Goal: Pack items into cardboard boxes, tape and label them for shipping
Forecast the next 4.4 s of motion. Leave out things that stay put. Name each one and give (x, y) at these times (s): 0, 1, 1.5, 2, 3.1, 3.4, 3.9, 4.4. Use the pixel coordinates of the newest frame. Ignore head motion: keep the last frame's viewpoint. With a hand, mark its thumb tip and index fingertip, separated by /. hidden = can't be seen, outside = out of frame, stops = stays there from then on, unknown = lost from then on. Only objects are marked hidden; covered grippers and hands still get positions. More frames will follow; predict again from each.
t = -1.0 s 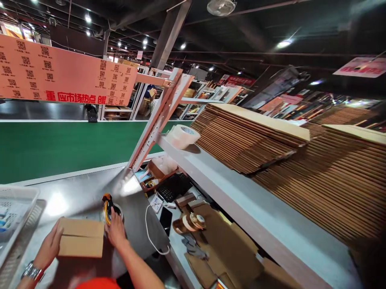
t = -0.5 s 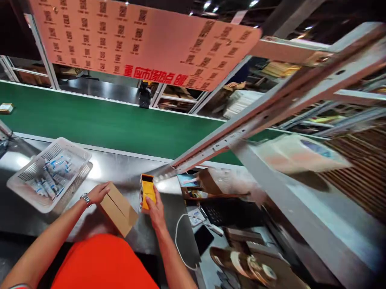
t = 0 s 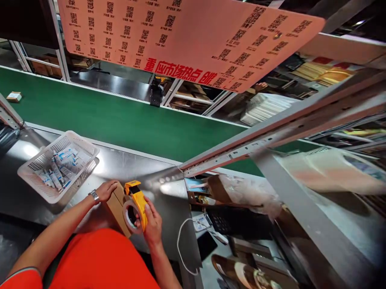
small brown cardboard box: (119, 209) (124, 212) (126, 209) (136, 207) (124, 210) (123, 208) (126, 207) (124, 210)
yellow tape dispenser: (135, 208) (148, 201) (148, 201) (148, 201) (148, 201) (148, 201) (145, 201) (152, 205)
left hand: (118, 184)/(121, 185) (120, 188)/(118, 189) (126, 184)/(123, 186) (135, 184)/(128, 188) (118, 197)/(118, 193) (115, 195)/(114, 187) (116, 189)/(115, 184) (117, 187)/(118, 185)
right hand: (145, 204)/(141, 196) (142, 205)/(139, 198) (140, 190)/(137, 192) (143, 189)/(143, 188) (137, 211)/(140, 209) (137, 204)/(141, 210) (145, 208)/(148, 200) (154, 206)/(152, 198)

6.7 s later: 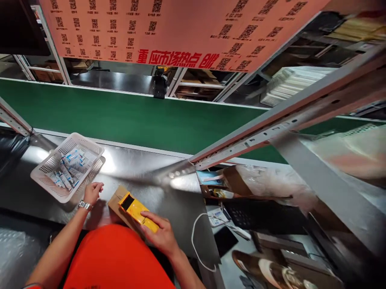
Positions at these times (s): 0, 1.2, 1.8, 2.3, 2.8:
small brown cardboard box: (124, 209) (136, 214) (131, 204) (132, 204) (119, 204)
yellow tape dispenser: (138, 214) hidden (174, 199) (174, 203) (174, 203)
left hand: (104, 183)/(104, 190) (120, 211)/(128, 193) (115, 215)/(119, 188) unknown

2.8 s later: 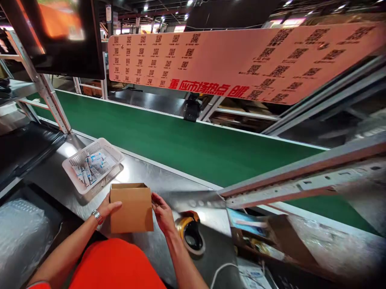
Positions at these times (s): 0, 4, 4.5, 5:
small brown cardboard box: (131, 208) (120, 207) (121, 206) (116, 202)
left hand: (122, 204)/(120, 191) (107, 191)/(114, 192) (111, 201)/(114, 195) (103, 193)/(107, 190)
right hand: (154, 207)/(151, 194) (125, 172)/(130, 174) (123, 171)/(126, 170) unknown

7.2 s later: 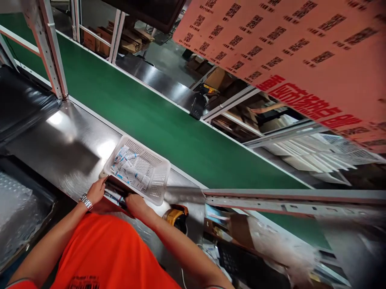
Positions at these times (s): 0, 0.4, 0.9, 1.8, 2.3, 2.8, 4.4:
second bunch of white and blue packaged tubes: hidden (125, 155) (122, 162) (133, 159) (120, 197) (113, 193) (116, 195)
right hand: (127, 205)/(125, 204) (133, 172)/(126, 164) (127, 164)/(120, 156) (137, 168)/(134, 155) (125, 199)/(122, 191) (120, 199)/(112, 196) (149, 192)/(148, 188)

